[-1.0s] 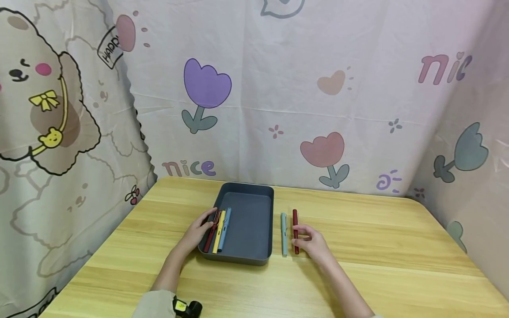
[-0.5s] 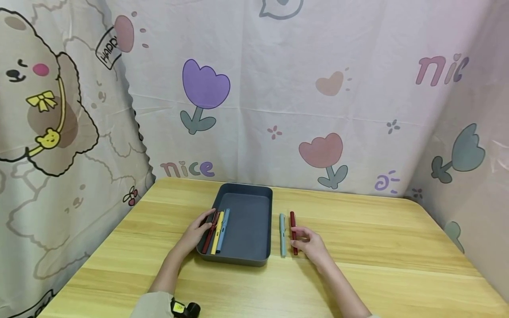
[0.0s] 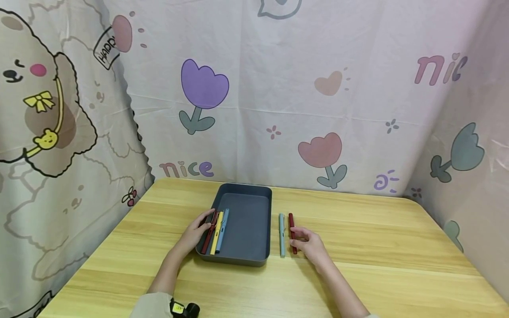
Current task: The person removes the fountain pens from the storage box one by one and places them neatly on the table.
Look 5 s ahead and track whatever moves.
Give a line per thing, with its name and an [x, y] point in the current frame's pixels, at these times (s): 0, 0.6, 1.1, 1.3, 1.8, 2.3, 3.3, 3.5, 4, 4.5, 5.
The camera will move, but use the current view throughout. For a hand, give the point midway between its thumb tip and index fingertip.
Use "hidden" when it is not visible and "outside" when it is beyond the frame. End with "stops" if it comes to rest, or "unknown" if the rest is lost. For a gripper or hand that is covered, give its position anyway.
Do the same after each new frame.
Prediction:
right hand: [286, 237] [286, 239] [284, 241] [284, 242] [285, 242] [284, 243] [285, 242] [285, 242] [284, 237] [268, 233] [244, 230]

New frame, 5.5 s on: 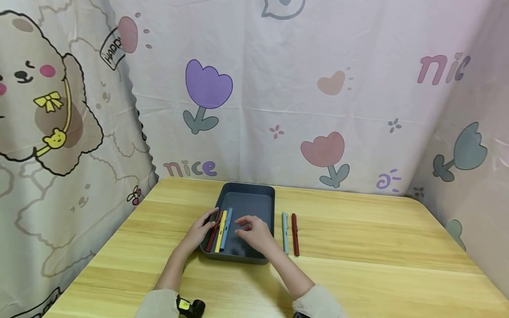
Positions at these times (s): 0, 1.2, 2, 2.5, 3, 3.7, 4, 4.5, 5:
blue fountain pen: [227, 229] [226, 228] [229, 229] [230, 228] [231, 228] [231, 225] [231, 224] [234, 222] [241, 220]
right hand: [230, 229] [219, 232] [218, 237] [218, 238] [221, 234] [222, 231] [223, 231] [228, 228] [235, 225]

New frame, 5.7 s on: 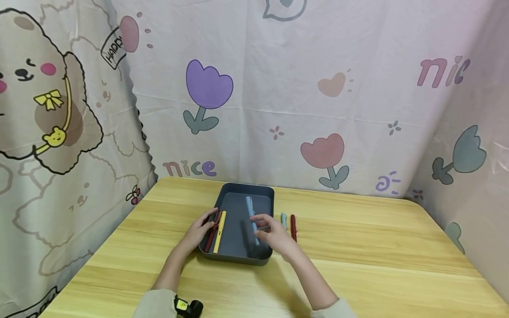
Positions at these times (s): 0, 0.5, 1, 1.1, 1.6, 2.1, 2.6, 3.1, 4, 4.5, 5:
blue fountain pen: [253, 221] [266, 223] [281, 224] [284, 224] [295, 227] [303, 228] [307, 230] [308, 232] stops
right hand: [247, 227] [260, 230] [276, 230] [279, 231] [291, 234] [300, 235] [303, 236] [304, 239] stops

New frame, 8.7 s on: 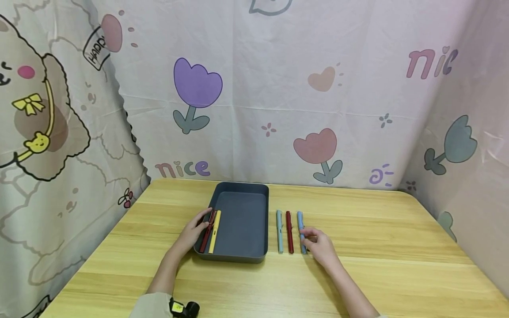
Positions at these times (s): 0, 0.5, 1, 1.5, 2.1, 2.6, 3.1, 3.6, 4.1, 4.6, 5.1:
right hand: [297, 239] [297, 239] [297, 241] [297, 240] [296, 240] [297, 240] [297, 239] [296, 235] [273, 237] [242, 237] [216, 236]

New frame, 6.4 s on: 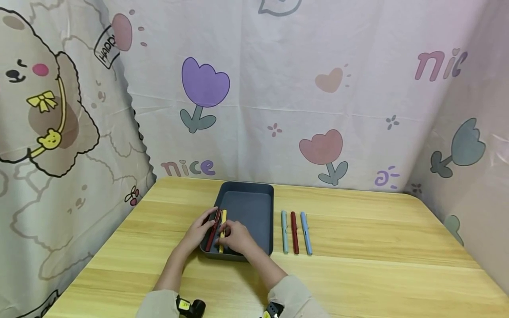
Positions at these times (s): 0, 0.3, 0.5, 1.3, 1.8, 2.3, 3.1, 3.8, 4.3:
yellow fountain pen: [223, 231] [224, 231] [225, 231] [226, 229] [227, 229] [226, 229] [230, 225] [244, 223] [257, 222]
right hand: [211, 240] [213, 240] [214, 239] [216, 234] [217, 234] [213, 237] [218, 233] [233, 231] [247, 230]

